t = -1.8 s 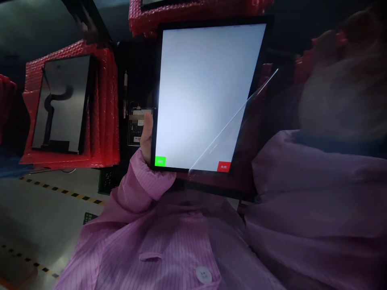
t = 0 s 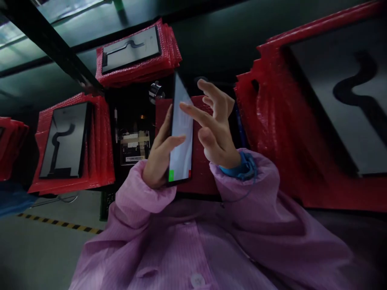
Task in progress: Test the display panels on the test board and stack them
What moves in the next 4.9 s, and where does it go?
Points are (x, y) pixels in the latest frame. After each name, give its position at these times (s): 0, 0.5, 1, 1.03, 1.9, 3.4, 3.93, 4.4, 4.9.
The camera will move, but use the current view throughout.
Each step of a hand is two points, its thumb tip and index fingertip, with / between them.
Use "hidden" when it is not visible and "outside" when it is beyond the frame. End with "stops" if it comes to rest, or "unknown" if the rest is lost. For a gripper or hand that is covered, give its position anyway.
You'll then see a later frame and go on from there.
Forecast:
display panel with black flex cable: (182, 131) (188, 138) (191, 137) (191, 137) (190, 140) (186, 141) stops
orange test ribbon cable: (143, 118) (143, 118) (143, 118) (143, 118) (143, 118) (151, 130) (153, 136) (156, 136) (157, 136)
left hand: (186, 137)/(183, 110) (147, 162)/(143, 150) (146, 162)/(149, 150) (147, 162)/(149, 149) (156, 170)/(159, 157) (155, 131)/(154, 129) (154, 138)/(156, 139) (155, 136)/(156, 140) (155, 135)/(158, 140)
right hand: (202, 131)/(177, 109) (211, 139)/(179, 118) (218, 135)/(184, 116) (218, 135)/(184, 115) (212, 148)/(219, 124) (158, 136)/(158, 132) (162, 140)/(164, 141) (161, 138)/(159, 140) (158, 136)/(160, 140)

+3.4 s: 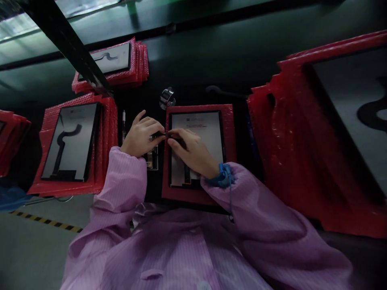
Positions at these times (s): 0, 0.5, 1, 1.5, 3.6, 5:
display panel with black flex cable: (197, 149) (197, 149) (197, 149) (197, 149) (57, 136) (61, 143)
red bubble-wrap sleeve: (198, 155) (198, 155) (198, 155) (198, 155) (61, 146) (64, 150)
orange test ribbon cable: (161, 135) (162, 141) (165, 141) (165, 141) (142, 116) (142, 116)
left hand: (165, 136)/(164, 134) (162, 143)/(165, 144) (164, 141)/(165, 145) (165, 140)/(166, 146) (44, 154)/(34, 157) unknown
right hand: (169, 142)/(168, 138) (172, 146)/(173, 147) (170, 144)/(168, 146) (167, 142)/(169, 146) (192, 119)/(185, 119) (192, 120)/(185, 118)

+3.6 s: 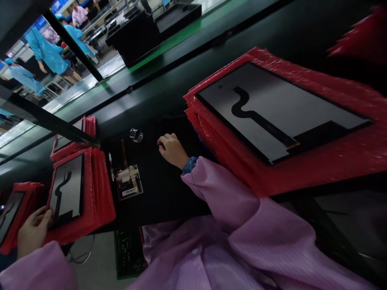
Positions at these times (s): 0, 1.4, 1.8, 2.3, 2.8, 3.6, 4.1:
display panel with black flex cable: (272, 111) (272, 111) (272, 111) (272, 111) (272, 111) (272, 111) (261, 112)
left hand: (57, 207)/(51, 212) (150, 236)/(169, 234) (175, 176)/(172, 177) (178, 176)/(176, 176) (177, 176)/(177, 173) (174, 175)/(174, 176) (217, 173)/(223, 175)
right hand: (161, 146)/(156, 147) (162, 146)/(158, 146) (167, 137)/(163, 135) (148, 147)/(145, 130) (145, 145)/(138, 131) (174, 165)/(165, 157) (255, 174)/(251, 172)

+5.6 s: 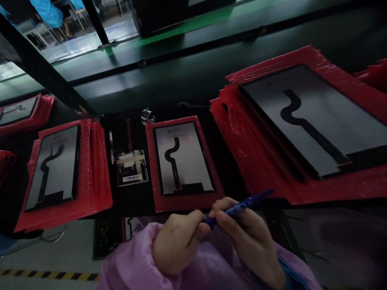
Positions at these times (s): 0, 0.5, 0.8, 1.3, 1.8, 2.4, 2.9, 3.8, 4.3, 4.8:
blue pen: (241, 207) (261, 186) (338, 166) outside outside (272, 210) (247, 208) (217, 145) stops
blue pen cap: (209, 222) (166, 174) (167, 173) (164, 168) (168, 180) (223, 216) hidden hidden hidden hidden
orange test ribbon cable: (129, 135) (129, 135) (129, 135) (129, 135) (129, 135) (129, 135) (129, 135) (131, 130) (134, 125) (153, 140)
left hand: (211, 221)/(204, 234) (164, 175)/(167, 181) (167, 173)/(168, 175) (166, 169)/(164, 170) (170, 180)/(171, 176) (226, 221)/(232, 218) (222, 224)/(226, 204) (141, 133)/(129, 123) (139, 127)/(142, 129) (155, 140)/(158, 142)
right hand: (209, 206)/(208, 219) (228, 174)/(230, 174) unknown

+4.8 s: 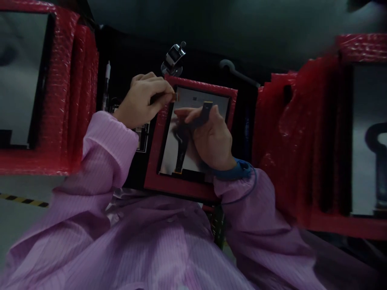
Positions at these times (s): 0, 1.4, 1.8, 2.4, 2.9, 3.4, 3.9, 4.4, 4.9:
display panel with black flex cable: (195, 134) (195, 134) (195, 134) (195, 134) (195, 134) (195, 134) (195, 134) (195, 134) (147, 120)
orange test ribbon cable: (166, 97) (167, 118) (167, 117) (168, 118) (169, 118) (148, 108) (148, 108) (148, 108) hidden
left hand: (171, 97)/(172, 103) (172, 120)/(166, 127) (172, 120)/(166, 127) (176, 121)/(166, 128) (176, 119)/(169, 126) (144, 146)/(140, 133) (151, 150)/(146, 133) (165, 169)/(166, 148) (132, 100)/(157, 103)
right hand: (214, 103)/(178, 117) (178, 122)/(173, 130) (177, 122)/(174, 130) (175, 125)/(178, 133) (172, 129)/(177, 132) (216, 160)/(219, 146) (216, 178)/(217, 164) (218, 170)/(214, 159) (194, 182)/(168, 139)

